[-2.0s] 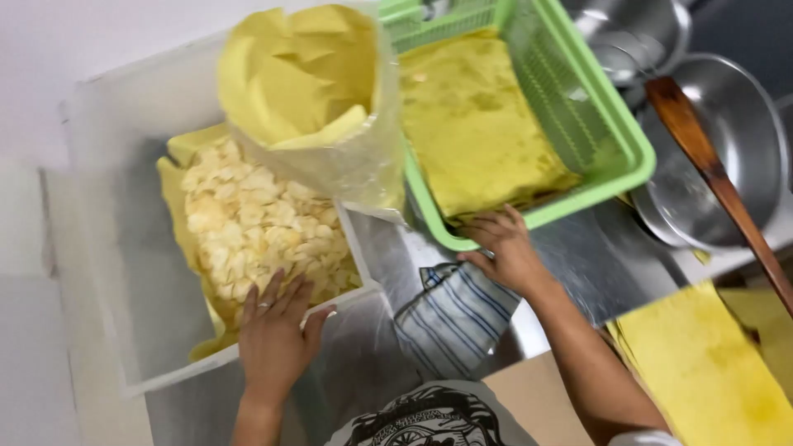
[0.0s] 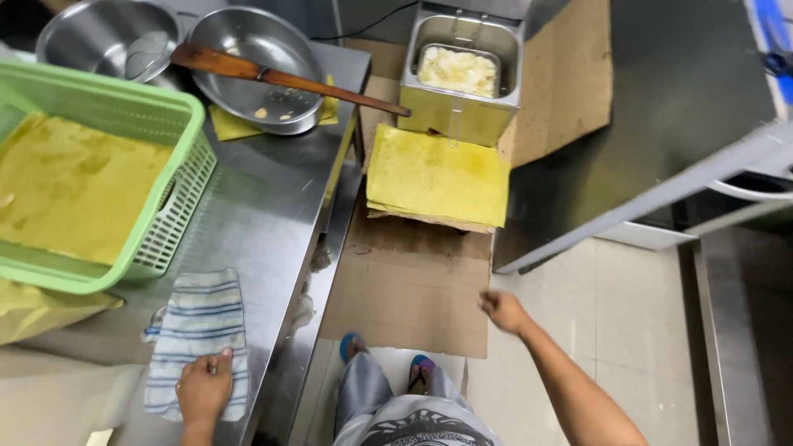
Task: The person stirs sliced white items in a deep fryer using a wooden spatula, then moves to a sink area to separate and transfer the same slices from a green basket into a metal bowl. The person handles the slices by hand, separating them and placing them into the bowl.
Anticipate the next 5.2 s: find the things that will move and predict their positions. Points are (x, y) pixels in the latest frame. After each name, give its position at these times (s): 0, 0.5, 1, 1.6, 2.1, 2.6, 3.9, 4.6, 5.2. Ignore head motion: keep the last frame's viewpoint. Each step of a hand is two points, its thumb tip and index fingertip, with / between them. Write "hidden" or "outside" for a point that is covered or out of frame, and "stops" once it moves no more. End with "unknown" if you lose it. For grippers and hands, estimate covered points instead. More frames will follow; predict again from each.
long wooden spatula with mesh skimmer attached: (263, 74) (263, 74) (244, 95) (215, 113) (356, 65) (430, 44) (431, 45) (403, 49) (409, 48)
left hand: (226, 349)/(221, 365) (231, 349)/(216, 373) (236, 239)/(242, 291) (305, 163)/(303, 179) (355, 148)/(331, 120) (400, 48)/(395, 35) (397, 62)/(399, 52) (351, 66)/(354, 64) (360, 61)/(360, 54)
right hand: (478, 302)/(479, 297) (361, 127)/(347, 80) (311, 156)/(315, 134) (476, 237)/(473, 229) (524, 264)/(522, 253) (540, 272)/(541, 270) (504, 218)/(500, 218) (454, 141)/(448, 145) (451, 134)/(449, 136)

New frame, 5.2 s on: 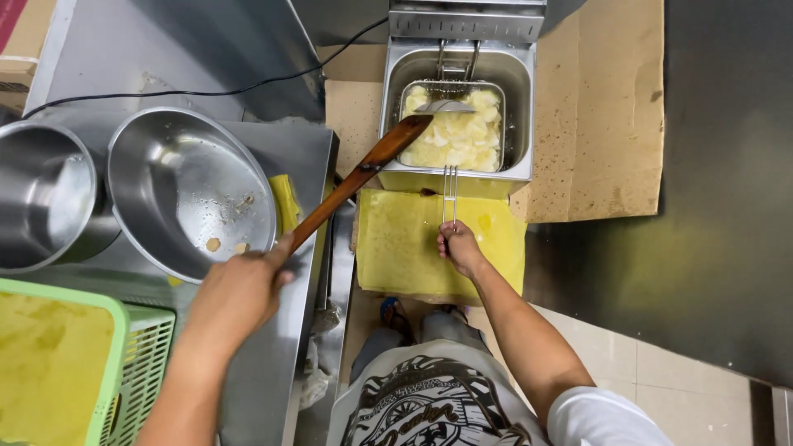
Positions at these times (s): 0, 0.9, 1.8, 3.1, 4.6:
long wooden spatula with mesh skimmer attached: (365, 170) (399, 202) (374, 180) (408, 178) (379, 177)
left hand: (286, 276)/(289, 244) (310, 326)/(307, 277) (284, 322)/(280, 269) (328, 298)/(327, 255) (302, 304)/(303, 255)

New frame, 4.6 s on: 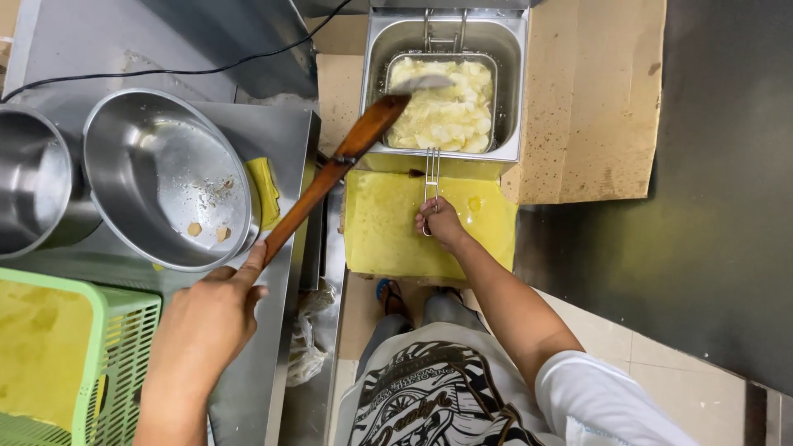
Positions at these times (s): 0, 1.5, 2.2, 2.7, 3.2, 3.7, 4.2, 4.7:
long wooden spatula with mesh skimmer attached: (339, 162) (366, 141) (345, 154) (341, 149) (347, 158) (334, 164) (307, 195) (331, 169)
left hand: (259, 293)/(261, 244) (258, 269)/(273, 216) (265, 287)/(266, 234) (268, 273)/(271, 227) (274, 275)/(275, 235) (250, 289)/(253, 240) (167, 333)/(184, 276) (217, 301)/(228, 247)

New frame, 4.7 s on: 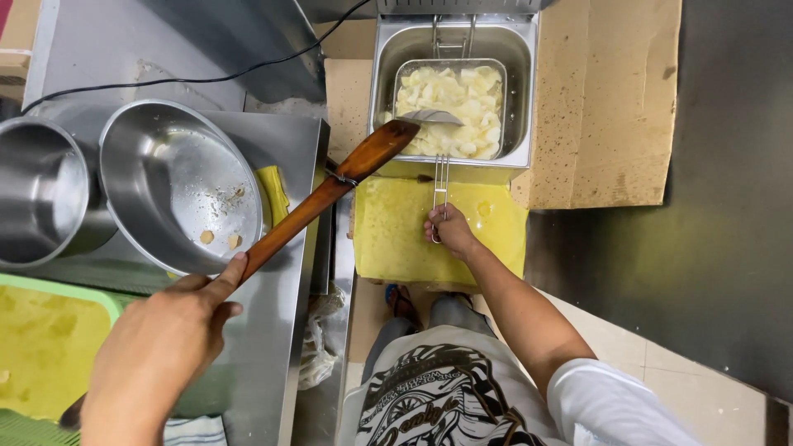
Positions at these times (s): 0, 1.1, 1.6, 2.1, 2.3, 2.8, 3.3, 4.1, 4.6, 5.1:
long wooden spatula with mesh skimmer attached: (341, 181) (331, 201) (335, 154) (335, 191) (356, 196) (353, 180) (381, 192) (369, 188) (372, 186) (359, 188)
left hand: (229, 313)/(239, 259) (195, 342)/(212, 285) (216, 306)/(222, 245) (197, 344)/(211, 282) (232, 322)/(244, 266) (233, 328)/(240, 269) (283, 308)/(294, 255) (259, 325)/(269, 271) (260, 328)/(266, 274) (250, 327)/(255, 274)

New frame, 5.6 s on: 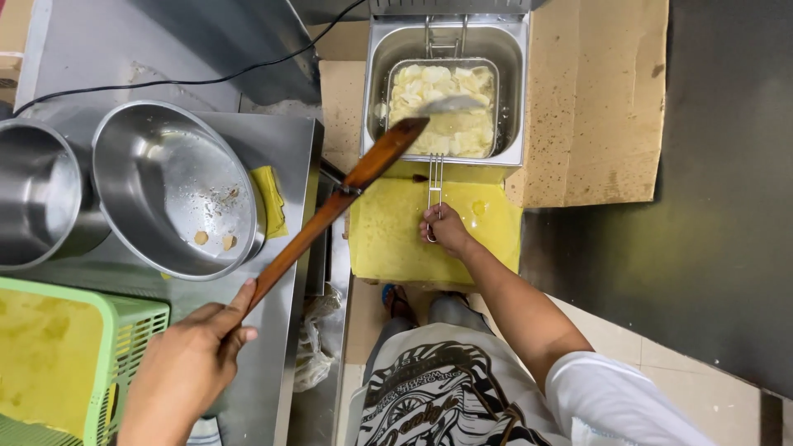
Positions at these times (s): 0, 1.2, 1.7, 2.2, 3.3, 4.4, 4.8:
long wooden spatula with mesh skimmer attached: (348, 191) (347, 185) (381, 221) (389, 233) (469, 198) (508, 202) (508, 207)
left hand: (249, 333)/(252, 281) (277, 344)/(271, 296) (346, 367)/(338, 326) (357, 371)/(336, 334) (321, 370)/(319, 334) (349, 393)/(348, 400) (340, 374)/(343, 372)
right hand: (427, 211)/(429, 215) (432, 220)/(439, 230) (432, 268)/(434, 273) (371, 319)/(375, 318) (487, 279)/(515, 242) (540, 302)/(550, 261) (546, 301)/(555, 259)

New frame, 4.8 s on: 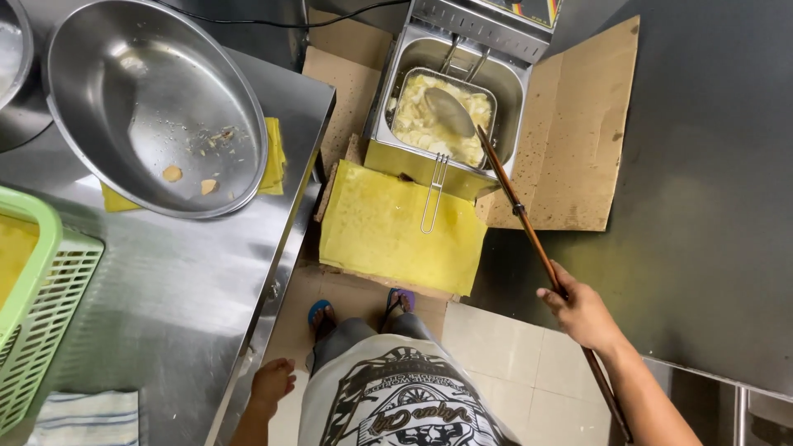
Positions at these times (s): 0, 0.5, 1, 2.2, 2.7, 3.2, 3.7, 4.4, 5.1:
long wooden spatula with mesh skimmer attached: (519, 211) (528, 222) (532, 229) (517, 205) (504, 192) (506, 189) (503, 184) (513, 198) (510, 211)
right hand: (543, 294)/(548, 262) (556, 307)/(564, 278) (557, 314)/(561, 284) (536, 287)/(531, 256) (524, 266)/(517, 257) (524, 263)/(527, 268) (517, 257)/(516, 256) (545, 279)/(544, 254) (542, 291)/(542, 265)

